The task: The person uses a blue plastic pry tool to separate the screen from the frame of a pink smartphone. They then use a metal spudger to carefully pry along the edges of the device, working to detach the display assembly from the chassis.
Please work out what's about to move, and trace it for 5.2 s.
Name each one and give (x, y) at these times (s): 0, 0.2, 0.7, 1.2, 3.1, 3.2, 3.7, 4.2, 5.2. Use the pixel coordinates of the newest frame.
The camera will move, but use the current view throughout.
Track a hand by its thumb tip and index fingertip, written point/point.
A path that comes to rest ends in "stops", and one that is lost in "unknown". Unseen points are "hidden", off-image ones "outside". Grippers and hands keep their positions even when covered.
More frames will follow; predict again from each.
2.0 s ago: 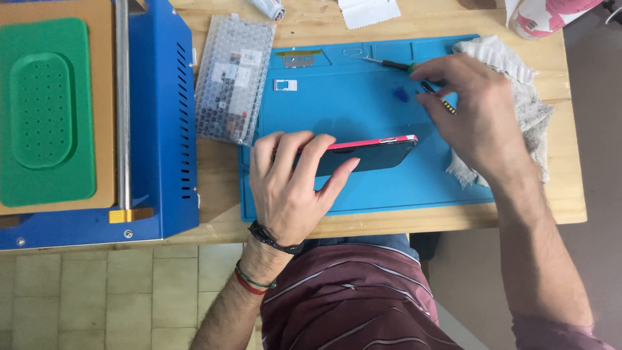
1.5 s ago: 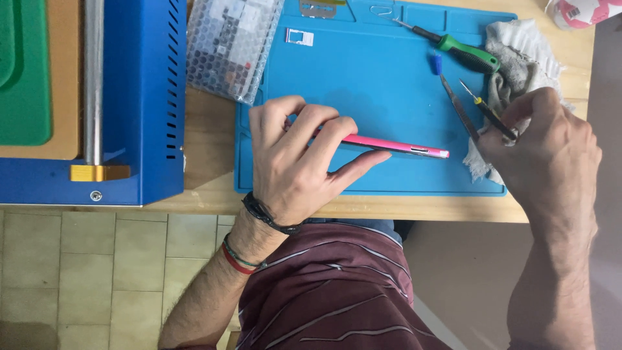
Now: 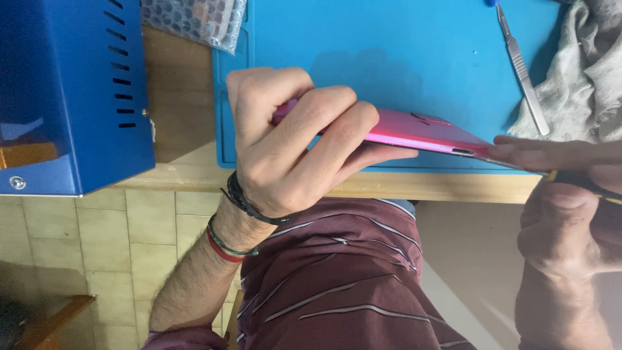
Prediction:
pink smartphone: (384, 128) (382, 128) (379, 129) (373, 119) (386, 119) (384, 119) (378, 120) (376, 119) (374, 122)
black and yellow metal spudger: (588, 185) (573, 188) (576, 195) (576, 173) (584, 133) (570, 106) (613, 160) (593, 178) (583, 193)
left hand: (423, 142)/(359, 117) (425, 140)/(359, 115) (426, 153)/(353, 114) (417, 141)/(349, 108) (420, 139)/(355, 109) (418, 140)/(356, 109) (417, 141)/(350, 108) (421, 138)/(345, 110) (419, 144)/(344, 111)
right hand: (577, 188)/(567, 179) (531, 168)/(497, 162) (518, 157)/(492, 142) (517, 150)/(478, 145) (568, 133)/(582, 122) (528, 106)/(521, 102) (568, 139)/(511, 130) (515, 140)/(496, 149) (508, 154)/(501, 153)

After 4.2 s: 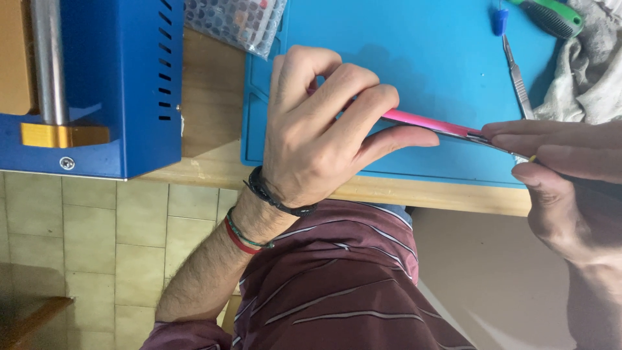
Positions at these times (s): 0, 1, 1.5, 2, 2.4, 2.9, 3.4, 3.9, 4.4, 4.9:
pink smartphone: (406, 118) (405, 120) (404, 119) (403, 119) (404, 119) (402, 118) (403, 122) (403, 122) (403, 121) (417, 106)
black and yellow metal spudger: (593, 183) (583, 196) (581, 205) (541, 252) (545, 256) (561, 240) (580, 180) (574, 175) (563, 177) (596, 144)
left hand: (447, 137)/(379, 107) (445, 141)/(378, 109) (445, 138)/(377, 109) (442, 139)/(375, 109) (444, 138)/(376, 108) (443, 137)/(376, 107) (444, 140)/(375, 110) (443, 142)/(373, 114) (439, 139)/(370, 117) (436, 104)/(399, 89)
right hand: (523, 146)/(504, 155) (516, 160)/(508, 160) (511, 170)/(505, 156) (500, 206)/(504, 186) (515, 201)/(491, 186) (510, 211)/(507, 167) (513, 153)/(497, 161) (507, 149)/(513, 147) (487, 145)/(490, 147) (621, 170)/(595, 153)

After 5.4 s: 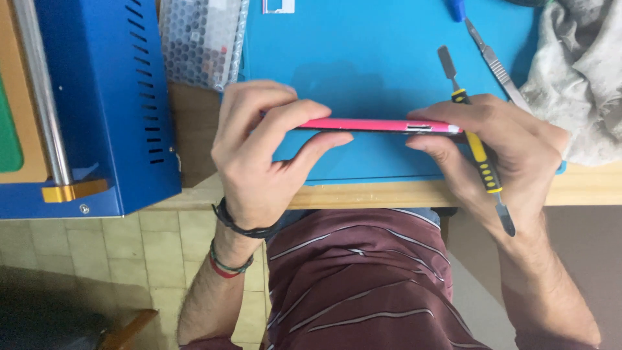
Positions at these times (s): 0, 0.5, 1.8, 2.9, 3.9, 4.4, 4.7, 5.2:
pink smartphone: (362, 125) (349, 118) (346, 138) (352, 139) (353, 143) stops
black and yellow metal spudger: (477, 146) (499, 171) (504, 149) (503, 242) (515, 244) (517, 236) (519, 235) (508, 231)
left hand: (350, 125)/(322, 108) (398, 152)/(382, 129) (408, 154)/(295, 83) (407, 156)/(312, 92) (416, 163)/(320, 100) (414, 163)/(318, 99) (416, 165)/(322, 99) (419, 167)/(329, 118)
right hand: (406, 138)/(422, 119) (458, 164)/(454, 146) (516, 156)/(492, 146) (489, 236)/(468, 195) (484, 240)/(470, 192) (490, 239)/(477, 194) (491, 238)/(469, 190) (489, 233)/(472, 206)

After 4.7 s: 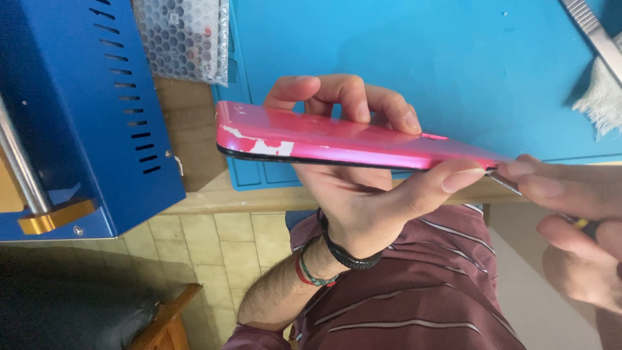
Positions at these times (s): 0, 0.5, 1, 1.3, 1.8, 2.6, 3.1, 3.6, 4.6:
pink smartphone: (372, 143) (368, 143) (363, 134) (351, 134) (330, 152) (335, 197) (445, 159) (525, 144) (500, 136)
black and yellow metal spudger: (595, 231) (582, 227) (577, 270) (579, 273) (538, 302) outside outside outside outside
left hand: (458, 169)/(322, 84) (461, 171)/(332, 109) (457, 155)/(329, 110) (446, 152)/(326, 116) (409, 189)/(333, 137) (327, 298)/(335, 116) (532, 144)/(462, 123) outside/(543, 134) (590, 114)/(462, 117)
right hand: (554, 232)/(525, 174) (553, 229)/(530, 196) (546, 227)/(501, 173) (486, 216)/(503, 180) (463, 235)/(475, 200) (483, 241)/(591, 299) (593, 231)/outside outside outside

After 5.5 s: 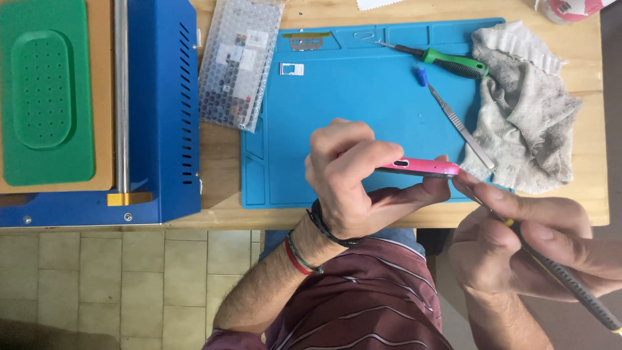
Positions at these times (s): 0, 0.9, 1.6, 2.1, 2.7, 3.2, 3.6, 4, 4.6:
pink smartphone: (406, 167) (405, 126) (408, 152) (420, 172) (442, 171) (469, 157) (367, 159) (372, 161) (372, 162)
black and yellow metal spudger: (558, 272) (577, 180) (576, 232) (566, 287) (527, 305) (605, 266) (585, 251) (545, 252) (551, 251)
left hand: (449, 169)/(387, 150) (406, 154)/(399, 100) (445, 153)/(398, 124) (466, 178)/(407, 154) (477, 190)/(440, 148) (436, 158)/(433, 123) (384, 134)/(423, 129) (393, 145)/(427, 135) (389, 137)/(427, 133)
right hand: (502, 232)/(551, 231) (530, 148)/(559, 147) (513, 188)/(546, 194) (488, 228)/(487, 172) (480, 236)/(498, 241) (580, 189)/(550, 169) (547, 204)/(554, 222) (491, 212)/(534, 218) (491, 211)/(531, 217)

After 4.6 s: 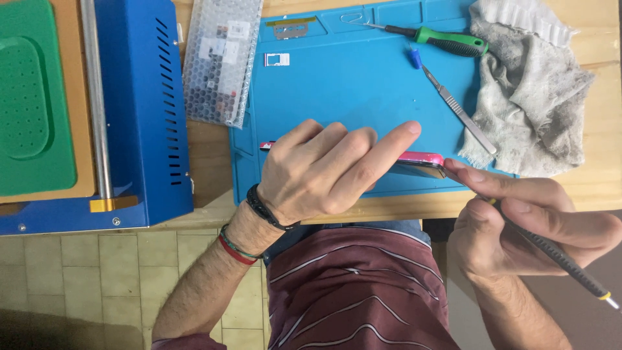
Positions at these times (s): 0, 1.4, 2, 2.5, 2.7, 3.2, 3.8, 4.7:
pink smartphone: (355, 157) (357, 153) (359, 154) (357, 156) (356, 155) (352, 151) (345, 140) (359, 163)
black and yellow metal spudger: (549, 248) (517, 199) (524, 191) (524, 189) (522, 193) (537, 151) (504, 94) (529, 228)
left hand: (373, 129)/(411, 124) (383, 136)/(411, 119) (386, 131)/(413, 118) (387, 131)/(407, 125) (383, 130)/(404, 125) (373, 129)/(401, 117) (359, 172)/(372, 113) (416, 161)/(419, 151)
right hand: (483, 205)/(528, 211) (480, 165)/(503, 167) (479, 161)/(497, 165) (478, 161)/(501, 166) (474, 157)/(505, 167) (467, 127)/(495, 131) (440, 89)/(458, 94) (475, 190)/(517, 200)

